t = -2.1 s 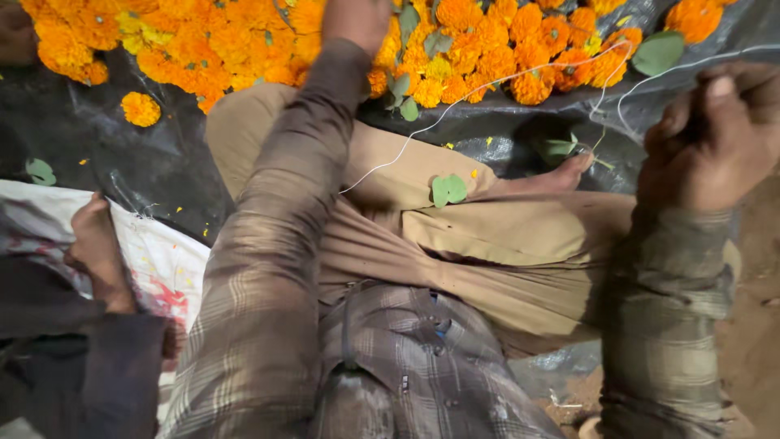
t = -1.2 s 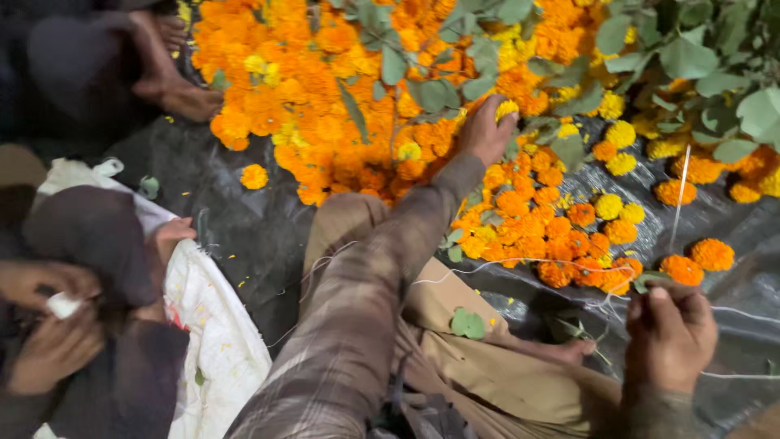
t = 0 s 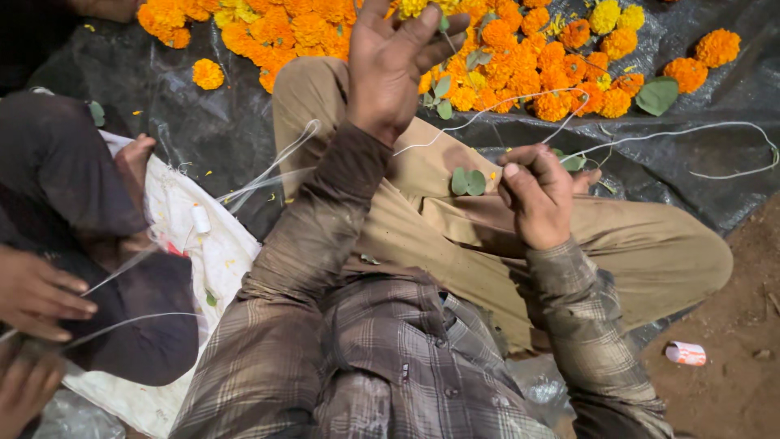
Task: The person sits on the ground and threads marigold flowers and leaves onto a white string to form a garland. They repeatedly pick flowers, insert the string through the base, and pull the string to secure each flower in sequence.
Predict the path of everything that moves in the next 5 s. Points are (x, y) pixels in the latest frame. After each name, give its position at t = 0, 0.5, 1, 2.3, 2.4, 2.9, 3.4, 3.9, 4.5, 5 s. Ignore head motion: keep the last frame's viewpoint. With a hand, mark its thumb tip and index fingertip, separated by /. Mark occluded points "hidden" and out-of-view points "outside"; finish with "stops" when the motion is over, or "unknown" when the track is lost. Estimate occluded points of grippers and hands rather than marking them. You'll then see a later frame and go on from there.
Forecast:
white string: (615, 143) (638, 104) (698, 75) (620, 145) (621, 146) (622, 146) (620, 138) (642, 131) (690, 102) (638, 128)
long thin needle: (463, 63) (538, 42) (605, 73) hidden hidden hidden hidden hidden hidden (512, 46)
yellow marigold: (420, 6) (541, 104) (559, 89) (495, 140) (497, 139) (494, 143) (499, 137) (503, 131) (548, 113) (521, 122)
yellow marigold: hidden hidden hidden (409, 21) (412, 24) (418, 41) (463, 41) (491, 48) (550, 89) (518, 99)
yellow marigold: (604, 16) (604, 16) (604, 16) (604, 16) (604, 16) (604, 16) (604, 16) (604, 16) (604, 37) outside
left hand: (427, 12)/outside (530, 106)/(537, 80) outside (399, 31)/(401, 13) (400, 32)/(404, 13) (424, 56)/(413, 6) (463, 56)/outside (488, 59)/(500, 51) (591, 49)/(608, 26) outside
right hand: (510, 167)/(504, 164) (542, 131)/(538, 135) (560, 113)/(553, 115) (509, 162)/(511, 169) (509, 162)/(514, 171) (506, 165)/(509, 174) (509, 160)/(507, 164) (511, 158)/(505, 162) (549, 137)/(543, 125) (526, 147)/(526, 156)

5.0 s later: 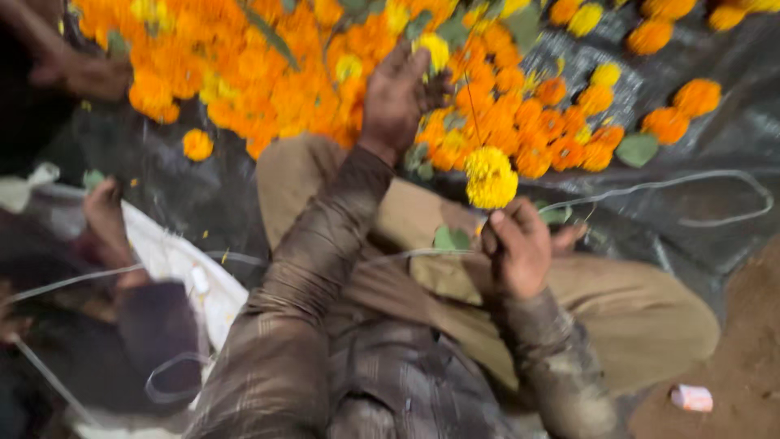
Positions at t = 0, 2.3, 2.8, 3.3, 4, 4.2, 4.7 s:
white string: (615, 193) (669, 155) (631, 190) (617, 219) (607, 219) (605, 220) (595, 216)
yellow marigold: (492, 188) (531, 180) (509, 185) (481, 208) (471, 210) (469, 212) (475, 214)
yellow marigold: (486, 165) (538, 159) (512, 161) (475, 186) (460, 189) (460, 190) (472, 192)
yellow marigold: (430, 52) (550, 135) (516, 136) (467, 165) (452, 170) (450, 171) (472, 171)
yellow marigold: hidden hidden (460, 55) (387, 81) (384, 86) (389, 94) (461, 153)
right hand: (500, 214)/(501, 222) (532, 198)/(519, 197) (510, 212)/(504, 216) (490, 233)/(492, 245) (483, 234)/(481, 240) (481, 236)/(477, 239) (481, 237)/(481, 249)

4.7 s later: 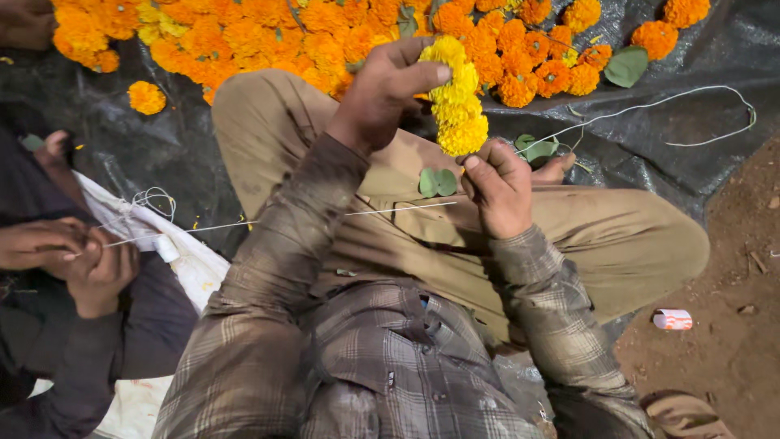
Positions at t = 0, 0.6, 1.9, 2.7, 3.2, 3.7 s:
white string: (591, 119) (623, 82) (598, 114) (592, 100) (625, 74) (646, 69)
yellow marigold: (462, 134) (545, 93) (451, 133) (456, 126) (486, 117) (521, 101)
yellow marigold: (457, 110) (559, 64) (439, 110) (455, 103) (490, 90) (529, 77)
yellow marigold: (456, 83) (574, 36) (428, 89) (454, 81) (494, 67) (539, 53)
yellow marigold: (444, 56) (586, 4) (417, 73) (451, 61) (493, 45) (543, 29)
orange marigold: hidden hidden outside (449, 29) (499, 15) (560, 2)
left hand: (441, 69)/(457, 56) (441, 27)/outside outside (436, 27)/(462, 31) outside outside
right hand: (470, 159)/(471, 173) (530, 123)/(518, 128) (466, 156)/(461, 163) (463, 149)/(458, 157) (490, 140)/(478, 139) (517, 126)/(504, 124)

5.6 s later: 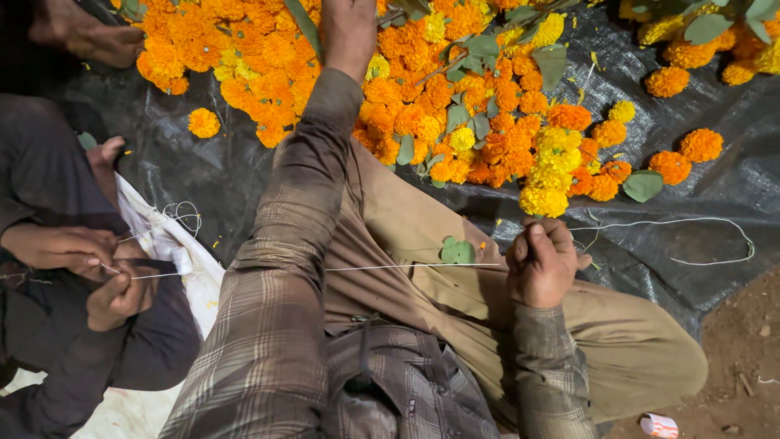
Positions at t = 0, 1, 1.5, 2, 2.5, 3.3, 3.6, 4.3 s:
white string: (622, 224) (621, 248) (627, 249) (639, 240) (616, 238) (625, 265) (636, 273) (513, 332)
yellow marigold: (544, 200) (480, 222) (486, 225) (487, 226) (488, 215) (479, 236) (472, 265) (433, 327)
yellow marigold: (551, 178) (472, 200) (482, 202) (484, 203) (488, 192) (484, 215) (485, 245) (453, 315)
yellow marigold: (557, 159) (468, 179) (477, 181) (483, 181) (490, 170) (489, 194) (499, 228) (473, 306)
yellow marigold: (561, 140) (459, 164) (471, 166) (479, 167) (490, 156) (480, 182) (485, 208) hidden
orange marigold: (569, 118) (450, 146) (467, 147) hidden hidden hidden hidden hidden
green leaf: hidden (440, 93) (470, 138) (493, 150) (496, 137) (491, 184) (504, 200) (491, 281)
left hand: outside (421, 87)/(419, 76) (445, 137)/(457, 132) (465, 162)/(495, 145) (491, 149)/(504, 132) (492, 203)/(506, 181) (492, 221)/(516, 201) (482, 286)/(502, 285)
right hand: (540, 228)/(531, 228) (489, 247)/(485, 252) (493, 252)/(487, 256) (492, 251)/(491, 262) (494, 253)/(488, 262) (482, 263)/(474, 266) (522, 260)/(526, 237) (641, 241)/(652, 235)

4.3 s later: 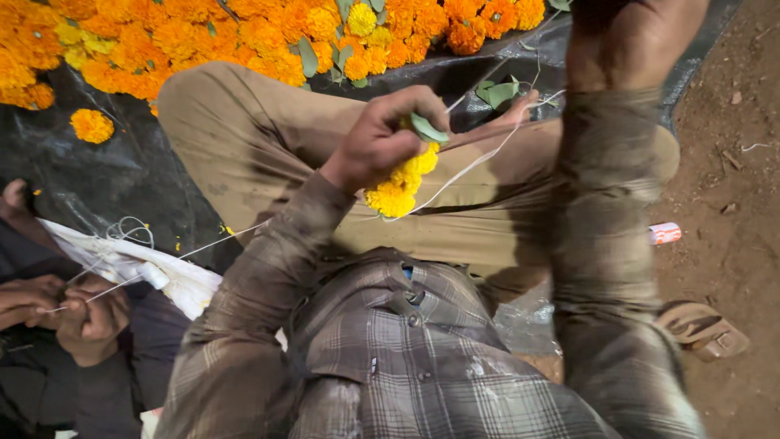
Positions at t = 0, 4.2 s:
white string: (469, 168) outside

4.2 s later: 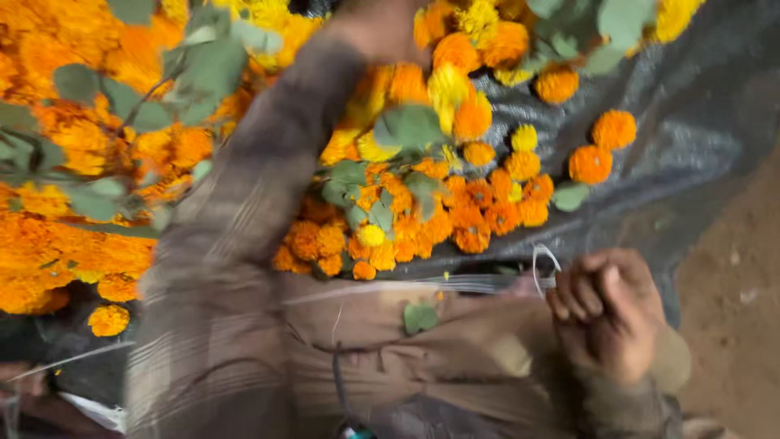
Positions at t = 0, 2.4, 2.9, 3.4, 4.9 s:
white string: (536, 262) (549, 309) (541, 316) (534, 322) (428, 374)
long thin needle: hidden (676, 285) hidden hidden (378, 306)
bunch of mostly yellow marigolds: hidden (390, 180) (409, 240) (431, 310) (431, 310)
right hand: (621, 275)/(599, 271) (666, 316)/(640, 315) (673, 287)/(648, 288) (617, 303)/(602, 300) (430, 402)/(424, 399)

